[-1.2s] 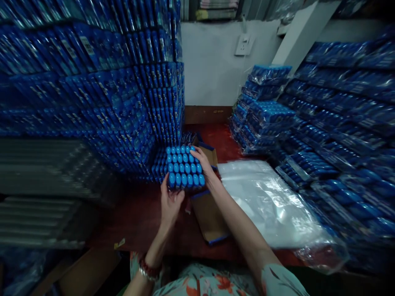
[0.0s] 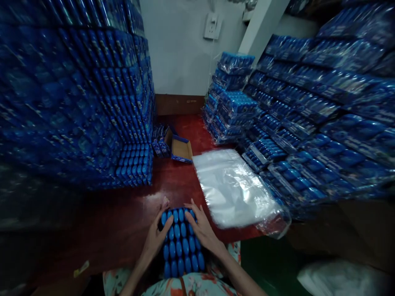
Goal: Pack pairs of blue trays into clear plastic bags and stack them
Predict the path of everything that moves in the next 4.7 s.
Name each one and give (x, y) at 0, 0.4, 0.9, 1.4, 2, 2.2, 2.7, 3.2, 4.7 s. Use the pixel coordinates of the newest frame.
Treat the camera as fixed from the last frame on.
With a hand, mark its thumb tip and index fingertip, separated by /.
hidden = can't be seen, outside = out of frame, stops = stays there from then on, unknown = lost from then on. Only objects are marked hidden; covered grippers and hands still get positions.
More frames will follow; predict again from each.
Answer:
block of blue tubes: (182, 243) (180, 236) (182, 245) (181, 246) (180, 244) (181, 241) (179, 216) (179, 216) (177, 221)
clear plastic bag: hidden hidden hidden hidden hidden hidden (229, 185) (229, 185) (183, 160)
left hand: (171, 217)/(169, 206) (173, 215)/(174, 209) (174, 217)/(175, 211) (173, 221)/(166, 202) (176, 228)/(170, 206) (177, 267)/(167, 229) (178, 247)/(180, 219) (181, 207)/(171, 188) (162, 159)/(162, 158)
right hand: (185, 214)/(183, 207) (184, 212)/(183, 204) (183, 213)/(182, 212) (189, 216)/(188, 200) (180, 225)/(182, 203) (218, 209)/(216, 197) (224, 201)/(225, 199) (227, 196)/(227, 200) (199, 159)/(202, 161)

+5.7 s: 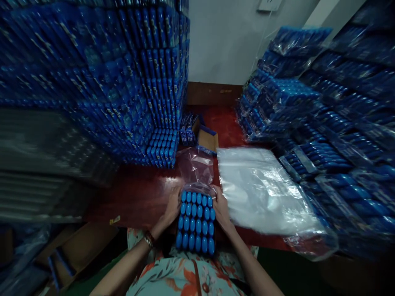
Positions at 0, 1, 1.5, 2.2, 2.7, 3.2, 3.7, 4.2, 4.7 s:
block of blue tubes: (196, 221) (196, 224) (196, 222) (198, 204) (195, 168) (189, 165) (191, 166) (196, 162) (198, 168)
shallow blue cardboard tray: hidden hidden hidden (197, 215) (198, 182) (196, 178) (196, 180) (194, 177) (202, 173)
clear plastic bag: (196, 169) (198, 176) (197, 197) (199, 199) (201, 156) (198, 159) (199, 155) (204, 150) (204, 168)
left hand: (184, 193)/(187, 189) (180, 190)/(182, 185) (167, 234)/(174, 236) (171, 194)/(176, 199) (184, 141)/(184, 140) (181, 131)/(191, 134) (178, 135)/(187, 141) (171, 132)/(183, 137) (202, 192)/(209, 193)
right hand: (212, 193)/(209, 185) (212, 197)/(211, 193) (222, 236)/(214, 236) (233, 195)/(233, 201) (231, 134)/(233, 138) (197, 138)/(188, 131) (244, 81)/(234, 94) (214, 185)/(194, 163) (229, 159)/(224, 153)

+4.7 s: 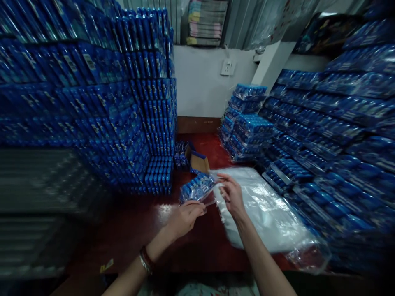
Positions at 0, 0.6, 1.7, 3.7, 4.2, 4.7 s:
block of blue tubes: (197, 187) (194, 184) (193, 191) (265, 106) (263, 108) (260, 110)
shallow blue cardboard tray: (200, 193) (198, 191) (195, 201) (264, 114) stops
clear plastic bag: (200, 190) (197, 186) (194, 195) (265, 108) (264, 110) (260, 113)
left hand: (202, 213)/(208, 213) (194, 211)/(199, 211) (172, 195)/(175, 198) (256, 109)/(253, 102) unknown
right hand: (219, 179)/(215, 174) (223, 197)/(232, 186) (206, 184)/(201, 187) (276, 104)/(272, 106) (280, 104)/(272, 108) (283, 121)/(275, 118)

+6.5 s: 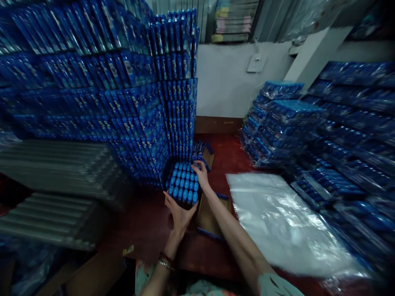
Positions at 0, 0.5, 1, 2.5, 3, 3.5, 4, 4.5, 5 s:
block of blue tubes: (184, 184) (214, 211) (213, 220) (218, 222) (218, 222) (218, 222) (218, 222) (219, 257) (217, 258)
shallow blue cardboard tray: (213, 217) (212, 226) (212, 235) (216, 238) (216, 238) (216, 238) (216, 238) hidden hidden
clear plastic bag: hidden hidden hidden (229, 185) (232, 184) (222, 178) (215, 179) (212, 200) (211, 198)
left hand: (196, 201)/(164, 192) (222, 239)/(197, 211) (201, 207)/(196, 195) (244, 195)/(247, 198) (229, 181)/(231, 181) (215, 175)/(214, 170) (201, 183)/(201, 185) (197, 210)/(199, 214) (196, 224)/(196, 224)
right hand: (194, 165)/(195, 164) (225, 190)/(222, 191) (215, 196)/(209, 194) (257, 194)/(253, 187) (236, 177)/(235, 177) (230, 175)/(231, 174) (239, 190)/(235, 191) (229, 215)/(226, 219) (232, 224)/(231, 226)

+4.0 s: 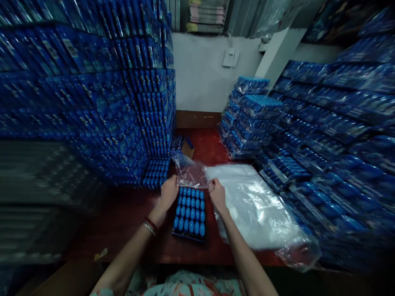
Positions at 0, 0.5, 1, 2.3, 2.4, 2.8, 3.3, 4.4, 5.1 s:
block of blue tubes: (190, 212) (189, 246) (189, 247) (190, 240) (192, 240) (193, 239) (191, 241) (188, 238) (189, 243)
clear plastic bag: (190, 173) (187, 193) (188, 191) (188, 204) (190, 204) (190, 206) (187, 200) (187, 202) (187, 231)
left hand: (176, 178)/(178, 180) (172, 205)/(175, 208) (173, 218)/(173, 218) (164, 244)/(173, 236) (164, 247)/(174, 238) (172, 227)/(171, 216) (173, 223)/(177, 222) (170, 218)/(167, 204) unknown
right hand: (212, 181)/(208, 182) (203, 206)/(200, 209) (206, 214)/(205, 215) (220, 241)/(207, 237) (223, 244)/(209, 239) (210, 226)/(210, 215) unknown

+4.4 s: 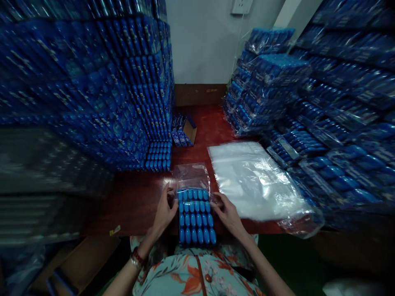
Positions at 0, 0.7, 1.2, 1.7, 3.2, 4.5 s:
block of blue tubes: (196, 216) (196, 219) (195, 217) (196, 219) (194, 157) (188, 161)
clear plastic bag: (192, 183) (194, 208) (193, 207) (196, 220) (195, 151) (190, 157)
right hand: (214, 202)/(214, 196) (231, 252)/(218, 245) (212, 210)/(208, 208) (219, 243)/(217, 247) (219, 123)/(222, 128) (172, 131)/(170, 129)

